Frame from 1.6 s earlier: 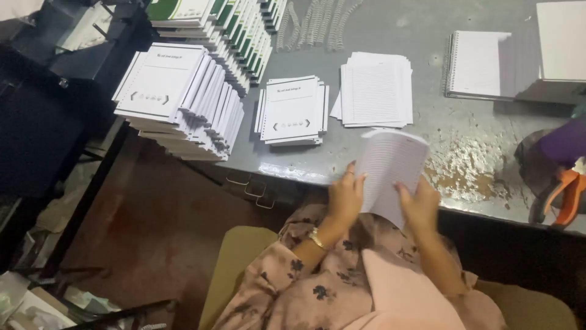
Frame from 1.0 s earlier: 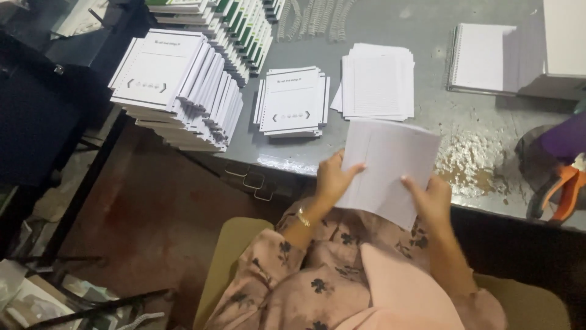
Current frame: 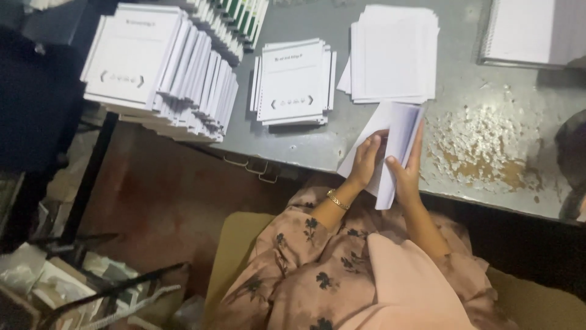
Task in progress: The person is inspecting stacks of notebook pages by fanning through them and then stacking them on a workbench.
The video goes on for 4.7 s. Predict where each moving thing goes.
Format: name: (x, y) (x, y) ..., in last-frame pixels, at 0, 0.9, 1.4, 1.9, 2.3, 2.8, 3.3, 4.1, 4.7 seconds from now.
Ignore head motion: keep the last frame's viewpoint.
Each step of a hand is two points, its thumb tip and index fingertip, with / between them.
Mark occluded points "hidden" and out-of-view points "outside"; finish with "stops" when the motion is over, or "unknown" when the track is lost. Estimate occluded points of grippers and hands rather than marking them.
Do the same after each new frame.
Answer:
punched notebook page stack with printed title page: (389, 151) (402, 139) stops
left hand: (374, 134)/(392, 129) (395, 141)/(394, 118) (397, 143)/(401, 135) (395, 144)/(400, 135) (396, 145)/(400, 136) (393, 141)/(401, 134) (396, 144)/(400, 135) stops
right hand: (385, 154)/(423, 120) (395, 157)/(428, 125) stops

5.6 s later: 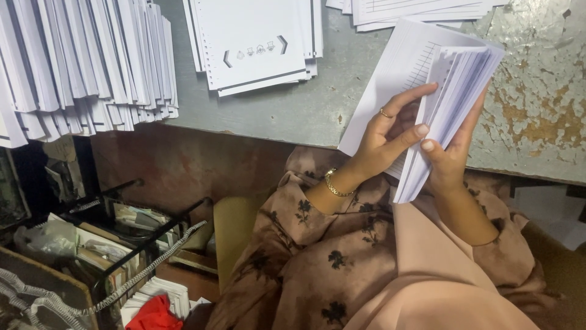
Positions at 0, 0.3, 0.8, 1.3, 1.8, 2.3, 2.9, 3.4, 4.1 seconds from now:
punched notebook page stack with printed title page: (438, 110) (438, 110) (439, 108) (441, 111) (443, 118) (448, 117) (414, 124) (395, 165) (419, 186)
thin bunch of lined sheets: hidden hidden hidden hidden (414, 111) (420, 58) outside stops
left hand: (426, 128)/(433, 87) (423, 125)/(426, 82) (427, 126)/(430, 109) (417, 118)/(430, 99) (422, 111)/(430, 90) (393, 73)/(401, 37) outside (342, 142)/(351, 128) (390, 183)/(368, 155)
right hand: (425, 135)/(483, 81) (425, 136)/(484, 80) (427, 133)/(486, 79) (426, 138)/(485, 78) (437, 122)/(483, 80) (447, 133)/(467, 104) (440, 146)/(466, 111) (437, 193)/(431, 157) (535, 187)/(474, 169)

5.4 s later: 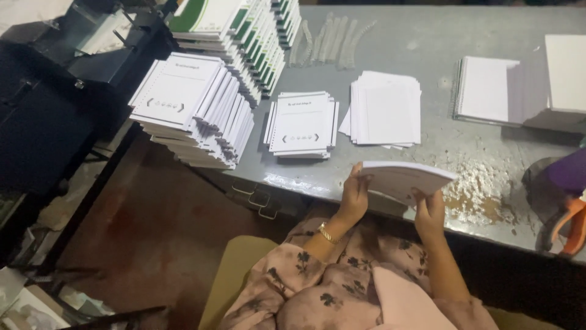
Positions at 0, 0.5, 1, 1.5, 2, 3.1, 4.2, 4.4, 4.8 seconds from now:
punched notebook page stack with printed title page: (406, 182) (401, 180) (379, 171) (259, 136) (195, 75) (178, 85) stops
punched notebook page stack with printed title page: (301, 123) (301, 123) (301, 123) (301, 123) (301, 123) (301, 123) (302, 120) (304, 121) (355, 151)
left hand: (366, 176)/(370, 172) (361, 180)/(366, 175) (345, 181)/(348, 173) (248, 162)/(250, 155) (159, 154)/(145, 139) (174, 144)/(162, 132) (266, 143)/(266, 145) (261, 141)/(274, 135) (317, 158)/(324, 162)
right hand: (419, 191)/(421, 180) (417, 198)/(415, 186) (398, 194)/(411, 181) (303, 158)/(305, 147) (244, 85)/(234, 76) (272, 113)/(272, 98) (282, 159)/(286, 136) (288, 141)/(292, 133) (390, 163)/(385, 178)

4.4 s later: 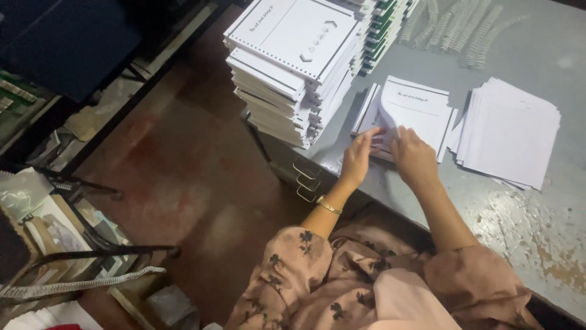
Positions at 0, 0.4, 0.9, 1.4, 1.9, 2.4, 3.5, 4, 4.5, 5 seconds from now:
punched notebook page stack with printed title page: (414, 119) (463, 173) (444, 259) (493, 216) (506, 230) (508, 210) (483, 238) (483, 227) (482, 221) (493, 225)
left hand: (370, 133)/(382, 129) (428, 173)/(431, 179) (451, 249)/(445, 238) (485, 222)/(488, 210) (511, 235)/(507, 203) (523, 230)/(516, 208) (475, 234)/(454, 214) (485, 208)/(480, 180) (494, 210)/(505, 209) (503, 224)/(509, 219)
right hand: (393, 139)/(399, 131) (522, 210)/(504, 223) (486, 293)/(468, 284) (529, 246)/(545, 232) (539, 249)/(556, 242) (510, 238)/(529, 233) (509, 267)/(521, 270) (497, 235)/(505, 237) (533, 231)/(541, 207) (494, 230)/(541, 216)

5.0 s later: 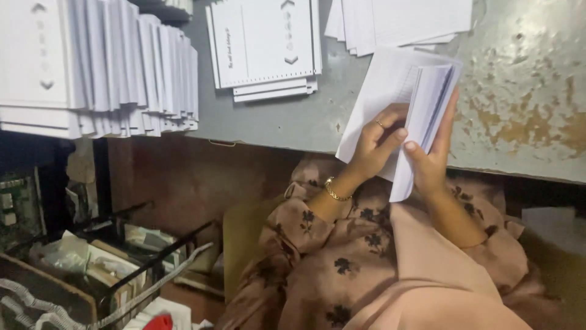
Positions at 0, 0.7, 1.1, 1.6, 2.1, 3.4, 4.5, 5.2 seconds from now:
punched notebook page stack with printed title page: (414, 121) (415, 115) (415, 115) (416, 116) (415, 116) (414, 116) (416, 116) (437, 123)
left hand: (409, 127)/(419, 113) (407, 131)/(417, 115) (400, 132)/(414, 121) (408, 139)/(412, 122) (403, 133)/(412, 119) (408, 136)/(410, 118) (406, 133)/(411, 115) (411, 122)/(411, 105)
right hand: (401, 139)/(459, 90) (413, 138)/(456, 95) (411, 142)/(456, 93) (412, 140)/(457, 95) (412, 141)/(456, 94) (408, 139)/(455, 93) (408, 141)/(456, 93) (438, 133)/(464, 97)

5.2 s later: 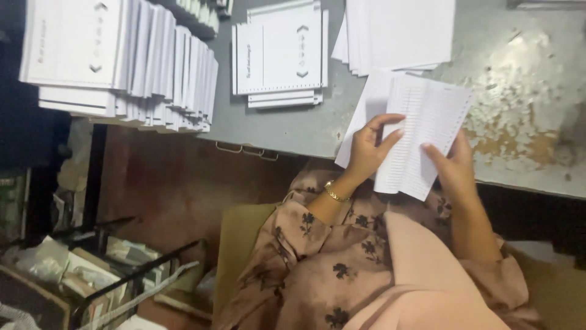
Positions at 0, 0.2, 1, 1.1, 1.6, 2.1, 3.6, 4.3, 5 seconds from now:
punched notebook page stack with printed title page: (423, 136) (419, 139) (395, 138) (398, 142) (380, 152) (369, 181) (428, 127) (419, 125) (240, 155)
thin bunch of lined sheets: (399, 136) (390, 135) (400, 11) (404, 15) (400, 21) stops
left hand: (402, 131)/(402, 117) (393, 132)/(394, 114) (364, 16)/outside (370, 28)/outside (416, 191)/(380, 154) (345, 176)/(343, 158) (372, 137)/(373, 123) (359, 142)/(370, 132) (195, 184)/(213, 161)
right hand: (424, 146)/(445, 117) (424, 144)/(447, 117) (417, 143)/(442, 114) (418, 149)/(445, 117) (361, 206)/(373, 175) (392, 192)/(439, 141) (442, 146)/(444, 129) (435, 142)/(441, 125) (276, 165)/(273, 141)

